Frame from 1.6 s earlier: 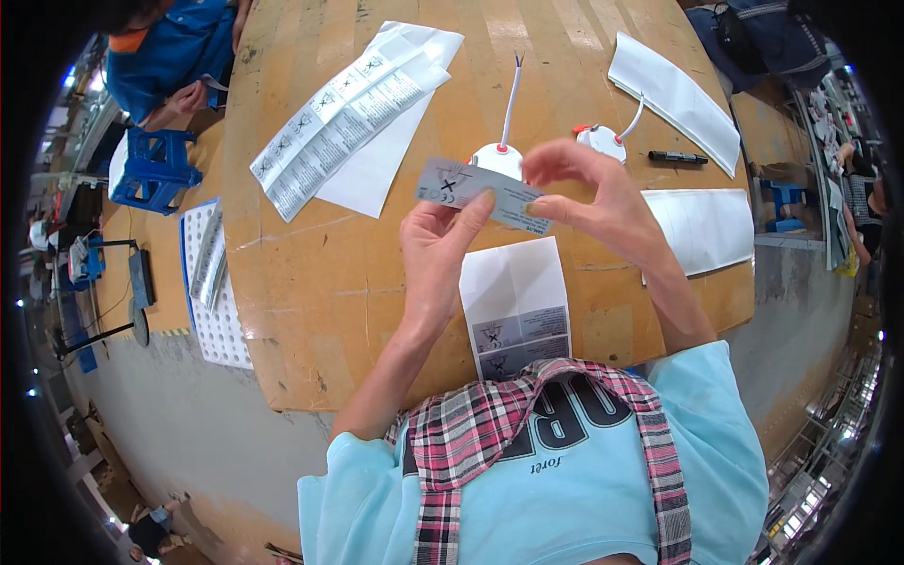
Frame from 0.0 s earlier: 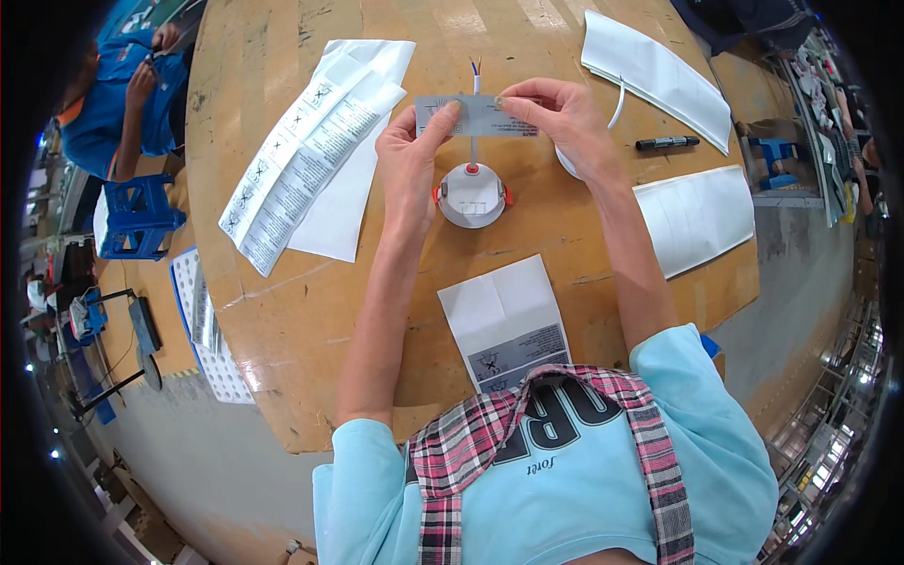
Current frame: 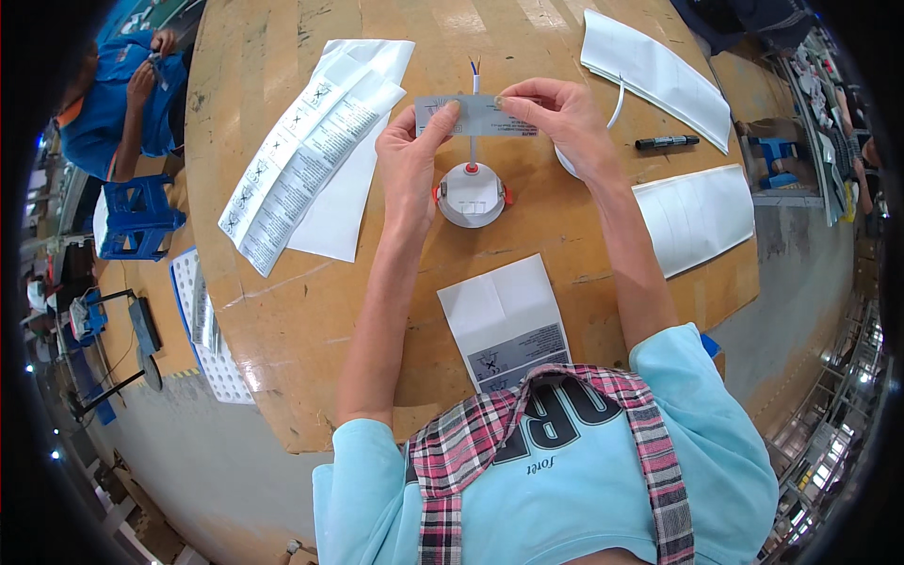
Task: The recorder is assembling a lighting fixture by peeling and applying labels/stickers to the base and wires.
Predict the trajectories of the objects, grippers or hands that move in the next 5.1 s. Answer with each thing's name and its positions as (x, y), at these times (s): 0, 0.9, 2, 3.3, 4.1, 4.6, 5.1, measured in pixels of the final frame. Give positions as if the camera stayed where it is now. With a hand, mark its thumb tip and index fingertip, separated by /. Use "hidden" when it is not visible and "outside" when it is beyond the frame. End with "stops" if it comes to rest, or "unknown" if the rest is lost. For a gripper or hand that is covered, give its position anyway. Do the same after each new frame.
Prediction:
silver printed label: (476, 116) (474, 115) (475, 116) (472, 122) (453, 122) (463, 122) (479, 118)
left hand: (452, 105)/(456, 107) (449, 108)/(453, 105) (449, 109)/(453, 105) (455, 116)/(461, 112) (459, 113)/(462, 118) (464, 116)/(471, 117) (453, 129)/(475, 118)
right hand: (504, 105)/(499, 103) (504, 105)/(500, 100) (504, 106)/(501, 101) (495, 122)/(490, 99) (489, 113)/(491, 100) (497, 104)/(501, 88) (476, 112)/(466, 91)

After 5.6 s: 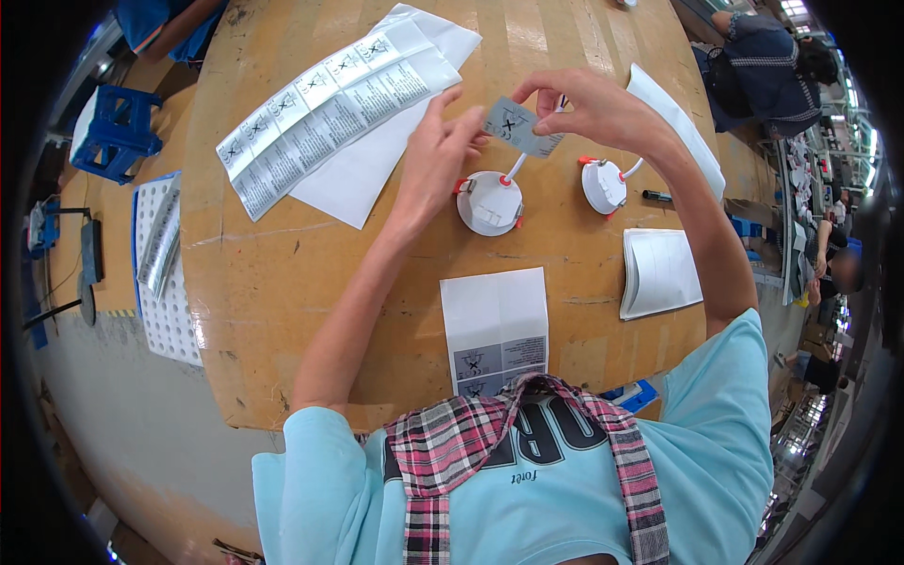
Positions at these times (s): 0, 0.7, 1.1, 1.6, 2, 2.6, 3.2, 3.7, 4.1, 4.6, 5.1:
silver printed label: (521, 129) (566, 265) (523, 307) (526, 295) (526, 280) (527, 271) (529, 261) stops
white round downlight with cable: (490, 202) (485, 290) (448, 338) (448, 324) (449, 320) (454, 318) (461, 315) stops
left hand: (483, 115)/(462, 97) (528, 198)/(559, 287) (500, 338)/(507, 305) (524, 282)/(510, 278) (519, 268)/(510, 264) (517, 263)/(513, 255) (516, 255)/(518, 252) (516, 257)/(519, 254) (517, 258)/(519, 247) (512, 250)/(511, 239) (516, 255)/(519, 244)
right hand: (541, 125)/(523, 102) (603, 286)/(572, 268) (542, 323)/(540, 315) (539, 320)/(545, 311) (546, 295)/(551, 284) (545, 276)/(545, 266) (543, 256)/(556, 230) stops

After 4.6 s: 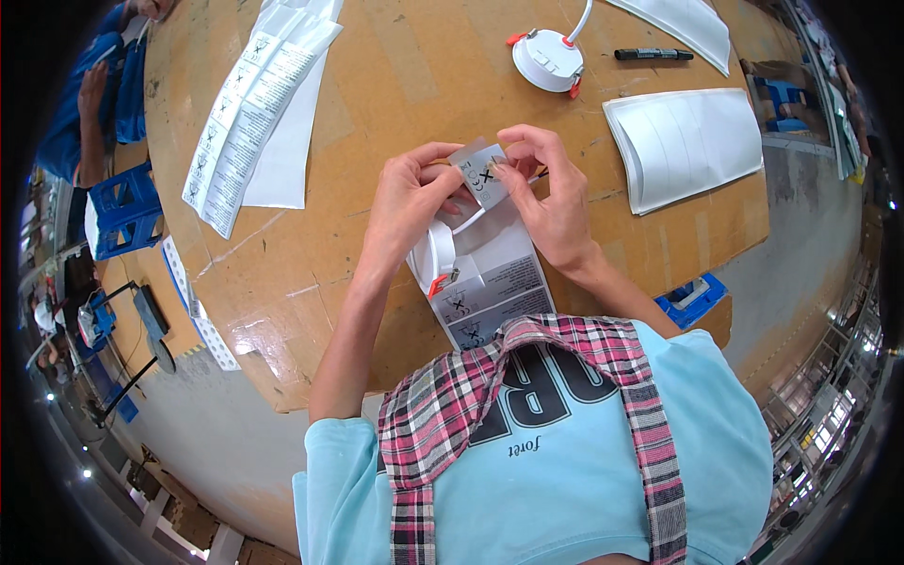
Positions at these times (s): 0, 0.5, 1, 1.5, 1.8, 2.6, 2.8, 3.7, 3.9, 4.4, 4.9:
silver printed label: (482, 174) (485, 175) (488, 174) (491, 175) (490, 175) (492, 172) (484, 179) (453, 187) (452, 184) (450, 195) (448, 187)
white round downlight with cable: (434, 256) (439, 260) (441, 260) (445, 262) (445, 262) (443, 258) (436, 262) (407, 271) (406, 268) (395, 273) (391, 269)
left hand: (465, 170)/(470, 157) (469, 174)/(477, 160) (471, 176)/(481, 167) (471, 179)/(483, 171) (472, 179)/(484, 170) (470, 183)/(486, 168) (478, 175)/(480, 175) (429, 173)/(436, 177) (427, 173)/(435, 178) (440, 172)/(438, 168) (443, 164)/(440, 159)
right hand: (499, 169)/(507, 135) (499, 170)/(505, 135) (499, 165)/(512, 134) (501, 165)/(513, 135) (501, 166)/(513, 134) (503, 164)/(516, 132) (500, 169)/(510, 142) (494, 200)/(494, 180) (497, 195)/(495, 177) (487, 201)/(488, 186) (489, 196)/(488, 182)

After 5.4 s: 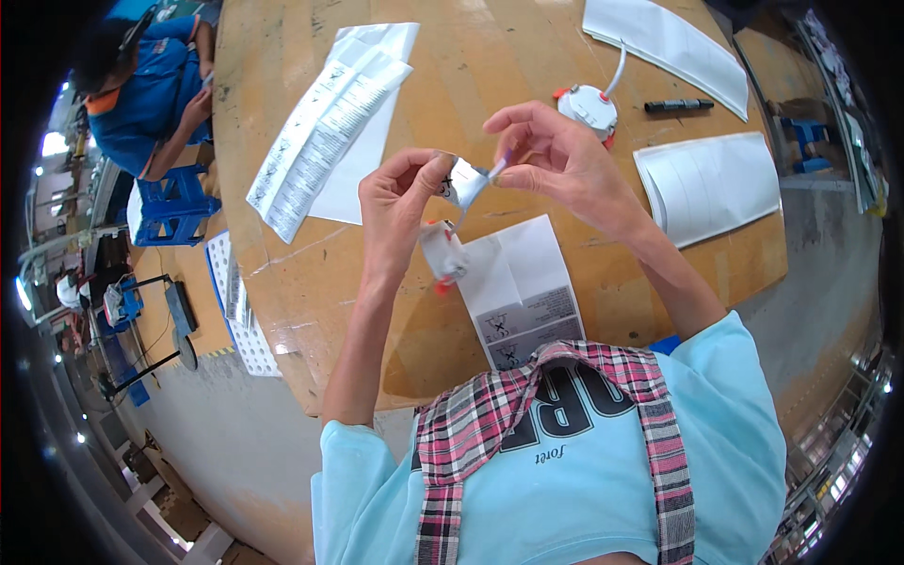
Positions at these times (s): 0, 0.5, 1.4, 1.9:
silver printed label: (463, 182) (403, 174) (443, 154) (452, 155)
white round downlight with cable: (444, 253) (429, 249) (474, 220) (451, 239)
left hand: (445, 158)/(451, 161) (371, 163)/(384, 161) (415, 144)/(428, 145) (429, 137)/(436, 142)
right hand: (501, 180)/(494, 135) (420, 239)/(398, 185) (452, 136)/(453, 116) (454, 131)/(467, 137)

